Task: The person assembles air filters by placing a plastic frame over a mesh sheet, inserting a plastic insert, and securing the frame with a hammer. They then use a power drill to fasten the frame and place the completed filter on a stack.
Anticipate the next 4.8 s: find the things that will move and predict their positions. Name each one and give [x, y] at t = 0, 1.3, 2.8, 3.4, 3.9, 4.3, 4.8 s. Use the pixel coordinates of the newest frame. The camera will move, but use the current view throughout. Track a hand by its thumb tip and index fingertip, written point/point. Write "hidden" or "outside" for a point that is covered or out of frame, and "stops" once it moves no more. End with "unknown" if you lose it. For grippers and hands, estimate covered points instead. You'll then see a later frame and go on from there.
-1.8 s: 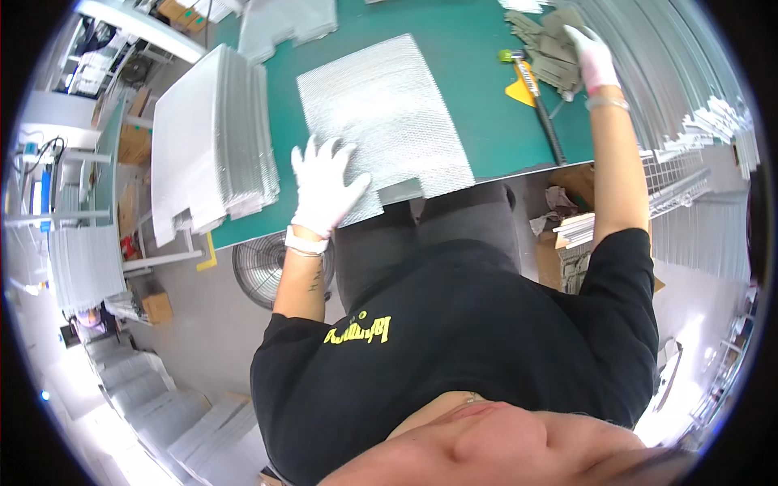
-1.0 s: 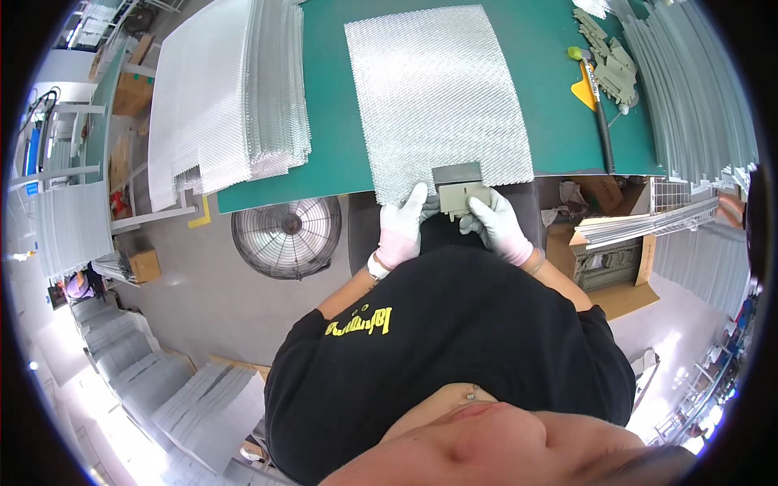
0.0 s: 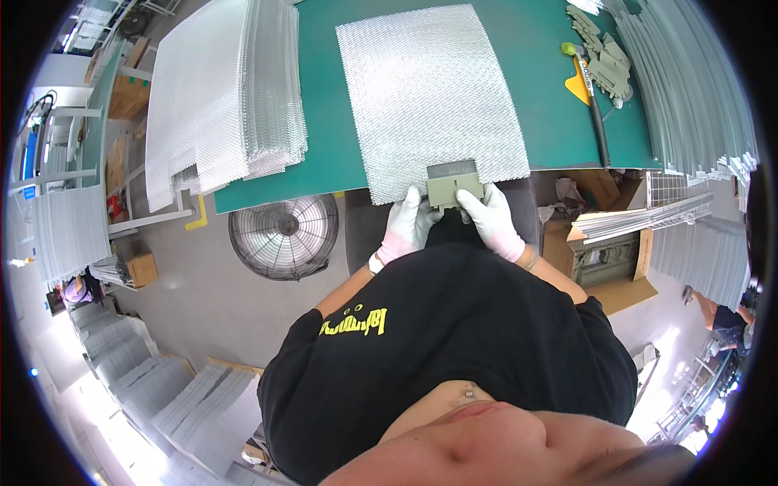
silver mesh sheet: [430, 95] [455, 75] stops
olive plastic insert: [453, 190] [462, 189] [472, 140] stops
bendable silver frame strip: hidden hidden [653, 214] [646, 203] [652, 205] [632, 218] [509, 268]
left hand: [412, 185]/[432, 180] [459, 156]/[459, 136] [477, 253]/[498, 239] [496, 224]/[504, 214] [461, 222]/[466, 213] [503, 216]/[505, 185] [258, 211]/[298, 204]
right hand: [458, 190]/[455, 193] [462, 188]/[442, 194] [580, 223]/[581, 219] [587, 228]/[579, 213] [590, 210]/[586, 201] [505, 231]/[504, 221] [693, 245]/[688, 228]

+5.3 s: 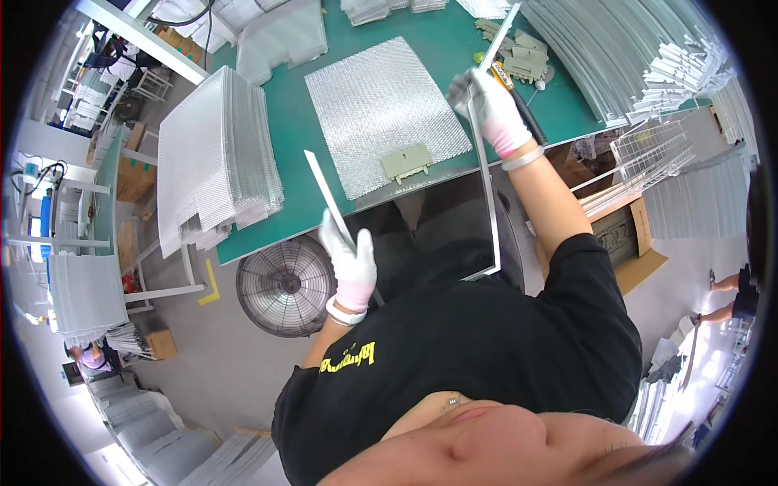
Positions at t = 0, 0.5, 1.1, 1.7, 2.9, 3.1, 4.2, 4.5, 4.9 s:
silver mesh sheet: [384, 113] [387, 121] [371, 94] [368, 98] [371, 73] [362, 63] outside outside [344, 35]
olive plastic insert: [406, 162] [389, 184] [380, 141] [374, 145] [402, 150] [399, 154] [339, 58] [352, 77] [362, 132]
bendable silver frame strip: [468, 277] [480, 183] [478, 192] [475, 199] [497, 224] [494, 223] [375, 172] [380, 167] [376, 165]
left hand: [365, 229]/[332, 212] [436, 169]/[451, 168] [434, 119]/[434, 114] [435, 120]/[436, 117] [332, 175]/[312, 146] [330, 187]/[290, 157] [254, 109]/[228, 97] [276, 115]/[253, 104] [279, 139]/[259, 101]
right hand: [475, 69]/[465, 75] [479, 191]/[479, 156] [475, 187]/[469, 157] [473, 199]/[468, 167] [469, 118]/[468, 120] [472, 120]/[464, 113] [451, 20]/outside [442, 47]/[439, 37] [461, 59]/[455, 23]

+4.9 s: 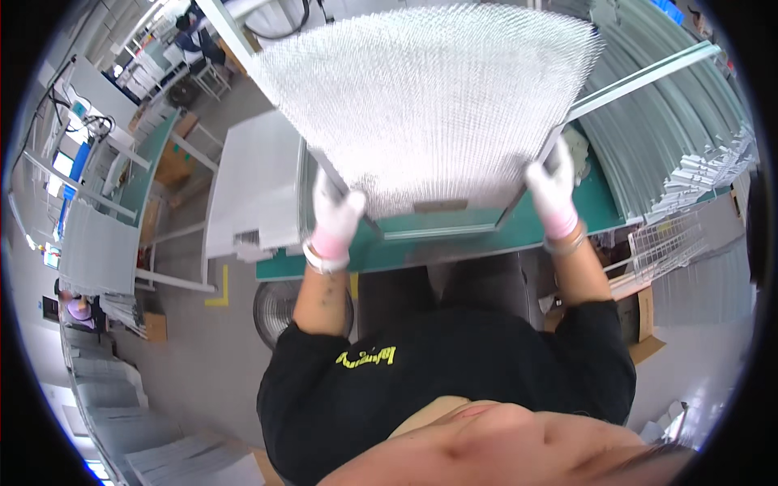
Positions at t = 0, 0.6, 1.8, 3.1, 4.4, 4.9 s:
silver mesh sheet: [435, 109] [437, 159] [463, 321] [429, 159] [417, 170] [408, 168]
olive plastic insert: [440, 205] [440, 223] [442, 236] [436, 209] [419, 220] [416, 220]
bendable silver frame strip: [440, 232] [440, 228] [441, 229] [436, 214] [420, 224] [417, 226]
left hand: [361, 185]/[350, 146] [372, 193]/[360, 165] [382, 261]/[397, 245] [347, 153]/[339, 138] [358, 137]/[315, 126] [342, 138]/[318, 118]
right hand: [526, 157]/[528, 125] [518, 162]/[516, 141] [554, 329]/[568, 324] [541, 131]/[512, 90] [455, 127]/[397, 108] [452, 123]/[397, 103]

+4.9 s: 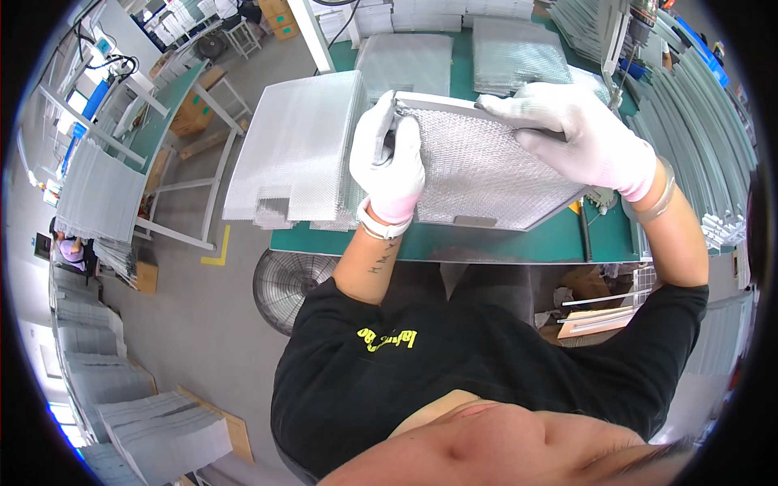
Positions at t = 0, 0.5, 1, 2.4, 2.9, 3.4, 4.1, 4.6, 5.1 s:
silver mesh sheet: [477, 168] [479, 172] [547, 159] [488, 149] [481, 147] [489, 141] [481, 135] [467, 135] [466, 188]
olive plastic insert: [474, 221] [475, 222] hidden [441, 127] [438, 122] [445, 115] [455, 110] [456, 110] [437, 137]
bendable silver frame strip: [474, 227] [475, 227] [596, 157] [498, 111] [491, 117] [501, 107] [472, 80] [448, 100] [435, 181]
hammer with yellow-green tip: [583, 225] [583, 225] [582, 217] [630, 216] [587, 215] stops
power drill with screw feeder: [637, 34] [637, 34] hidden hidden hidden [662, 135] [653, 118] [655, 132] [681, 150]
left hand: [408, 121]/[389, 95] [415, 123]/[405, 94] [573, 133]/[603, 119] [593, 183]/[605, 139] [592, 187]/[579, 177] [596, 176]/[587, 169] [595, 186]/[593, 177] [595, 190]/[589, 179] [505, 277]/[499, 265]
right hand: [529, 135]/[486, 102] [531, 144]/[496, 113] [577, 235]/[590, 216] [618, 270]/[626, 233] [650, 81]/[659, 63] unknown

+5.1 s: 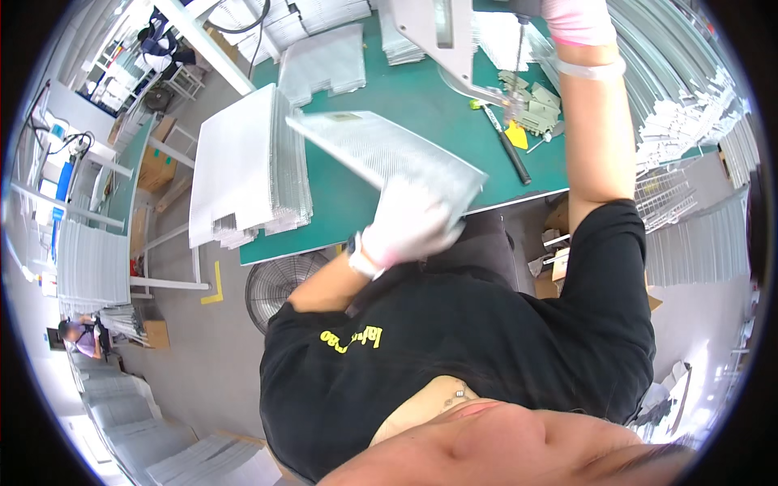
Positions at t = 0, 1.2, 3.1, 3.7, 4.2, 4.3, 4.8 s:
silver mesh sheet: [389, 156] [483, 250] [403, 188] [411, 190] [416, 179] [419, 166] [413, 134]
olive plastic insert: [344, 118] hidden [393, 128] [399, 128] [398, 121] [399, 108] [368, 112]
bendable silver frame strip: [353, 158] [484, 229] [391, 119] [395, 119] [394, 112] [394, 101] [329, 94]
hammer with yellow-green tip: [502, 136] [502, 136] [502, 136] [477, 114] [510, 121] [535, 130] [553, 152]
power drill with screw feeder: [525, 10] [519, 85] hidden hidden hidden hidden hidden
left hand: [452, 229]/[440, 219] [463, 233]/[457, 207] [350, 201]/[343, 184] [372, 272]/[368, 254] [370, 238]/[384, 221] [377, 221]/[391, 204] [454, 108]/[459, 96]
right hand: outside outside [548, 94]/[549, 59] [482, 131]/[479, 106] [505, 152]/[515, 128] [526, 159]/[538, 135] [547, 174]/[559, 149]

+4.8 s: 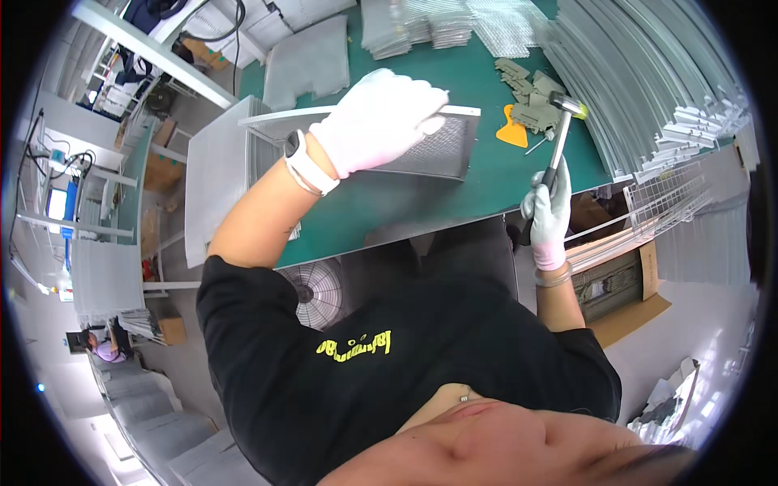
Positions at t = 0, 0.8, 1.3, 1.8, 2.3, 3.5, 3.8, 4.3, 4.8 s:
silver mesh sheet: [389, 152] [354, 136] [351, 133] [346, 134] [329, 150] [392, 184] stops
olive plastic insert: [343, 126] [287, 143] [288, 142] [287, 141] hidden [451, 192] [453, 204] stops
bendable silver frame strip: [298, 114] [313, 106] [334, 98] [328, 99] [300, 104] [459, 198] [456, 215] stops
hammer with yellow-green tip: [556, 158] [573, 176] [528, 144] [638, 104] [513, 157] [491, 161] [495, 154] [376, 126] [376, 126]
left hand: [431, 122]/[437, 107] [442, 123]/[431, 101] [469, 113]/[445, 95] [469, 117]/[442, 82] [372, 185]/[362, 169] [366, 225]/[342, 195] [371, 222]/[352, 195] stops
right hand: [546, 184]/[563, 154] [541, 192]/[549, 162] [578, 183]/[563, 122] [610, 170]/[605, 94] [527, 187]/[520, 156] [486, 234]/[485, 217] [513, 174]/[509, 143] [383, 134]/[371, 112] [385, 131]/[370, 114]

